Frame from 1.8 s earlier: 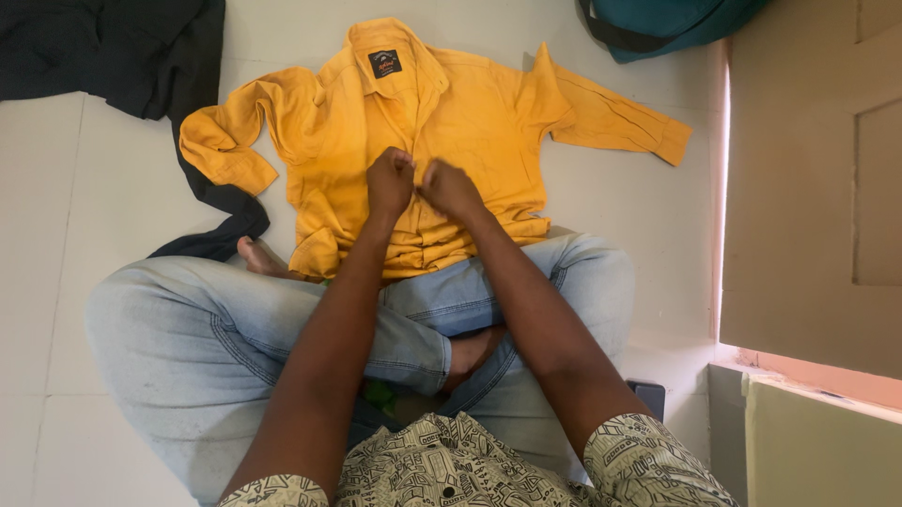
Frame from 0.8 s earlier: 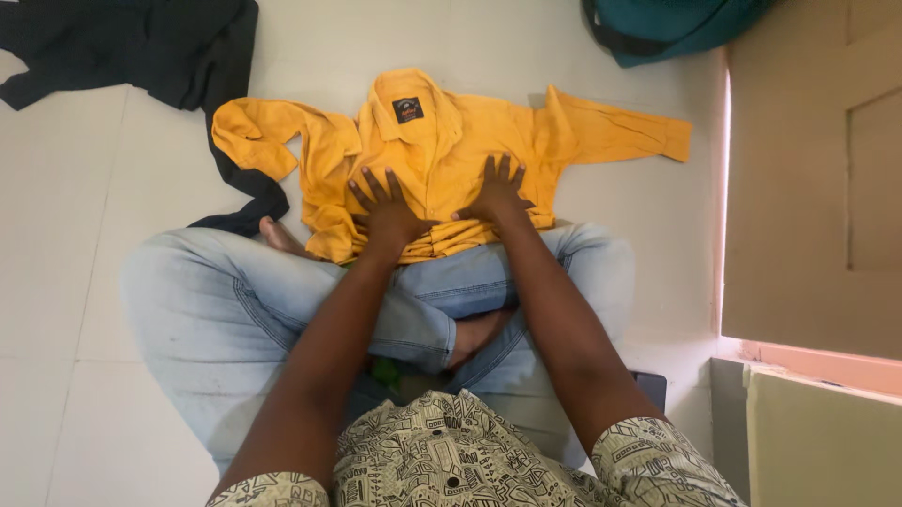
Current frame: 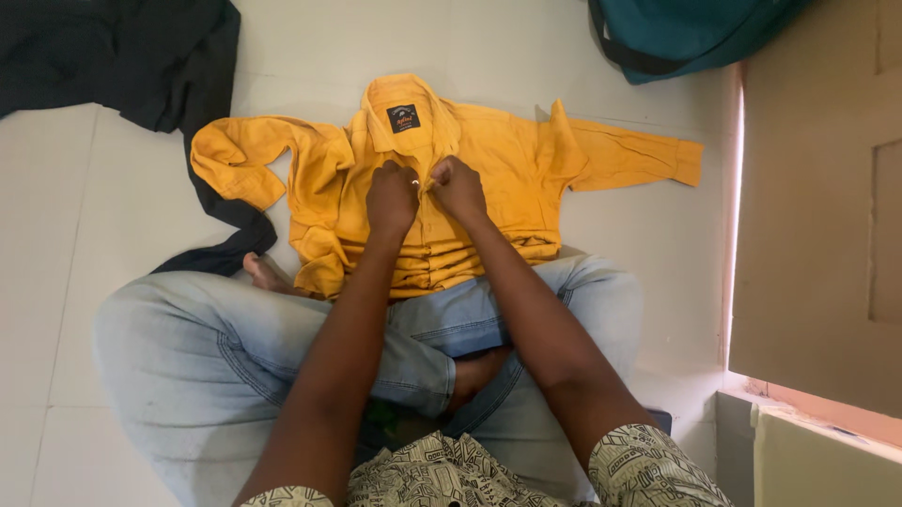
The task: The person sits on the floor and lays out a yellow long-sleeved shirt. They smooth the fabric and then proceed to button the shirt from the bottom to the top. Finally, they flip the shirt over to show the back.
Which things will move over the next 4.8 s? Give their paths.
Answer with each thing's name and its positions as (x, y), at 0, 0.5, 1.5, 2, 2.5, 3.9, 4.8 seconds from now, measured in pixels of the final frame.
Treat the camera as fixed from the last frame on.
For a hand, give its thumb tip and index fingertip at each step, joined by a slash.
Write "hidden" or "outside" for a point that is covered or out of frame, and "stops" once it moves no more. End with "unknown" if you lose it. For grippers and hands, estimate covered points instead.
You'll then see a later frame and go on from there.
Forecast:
right hand: (431, 182)/(437, 176) (433, 174)/(436, 169) (422, 178)/(422, 170) (434, 173)/(430, 163) stops

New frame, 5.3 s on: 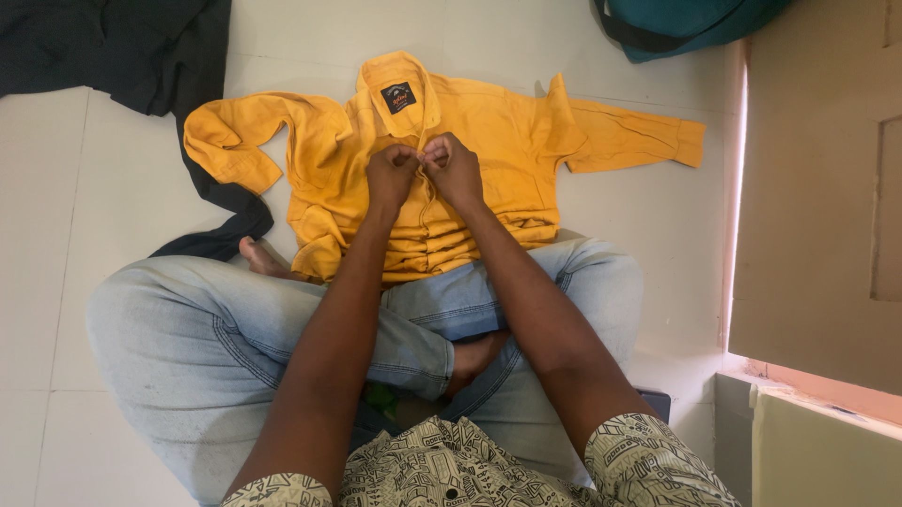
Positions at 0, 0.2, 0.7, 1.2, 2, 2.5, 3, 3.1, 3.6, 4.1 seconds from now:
yellow long-sleeved shirt: (424, 176) (424, 176) (424, 177) (424, 177) (408, 153) (370, 121) (394, 96) (399, 102) (396, 118) (284, 250)
left hand: (418, 156)/(416, 156) (417, 155)/(413, 155) (413, 156)/(409, 150) (412, 157)/(412, 150) (393, 142)/(362, 106) (291, 57)/(235, 30) (303, 102)/(279, 98) (293, 131)/(273, 96) (266, 173)/(268, 137) (69, 74)/(73, 62)
right hand: (421, 158)/(430, 152) (421, 158)/(428, 152) (425, 162)/(426, 154) (425, 162)/(427, 154) (425, 162)/(429, 159) (427, 222)/(417, 207) (472, 180)/(480, 143) (487, 193)/(487, 156) (518, 160)/(519, 132) (399, 405)/(379, 389)

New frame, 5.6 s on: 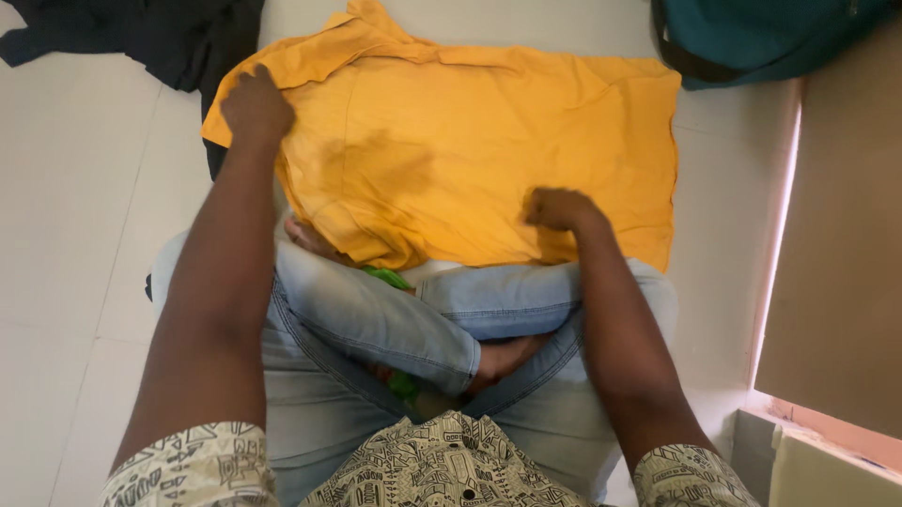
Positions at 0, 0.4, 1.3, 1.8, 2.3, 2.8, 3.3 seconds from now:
yellow long-sleeved shirt: (465, 155) (459, 154) (456, 142) (461, 142) (461, 130) (451, 125) (446, 127)
left hand: (287, 106)/(266, 79) (252, 68)/(237, 58) (344, 115)/(307, 57) outside unknown
right hand: (522, 221)/(537, 214) (493, 225)/(517, 230) (495, 197)/(508, 178) (492, 189)/(506, 186) (493, 186)/(507, 181) (498, 176)/(507, 146) (631, 179)/(646, 187)

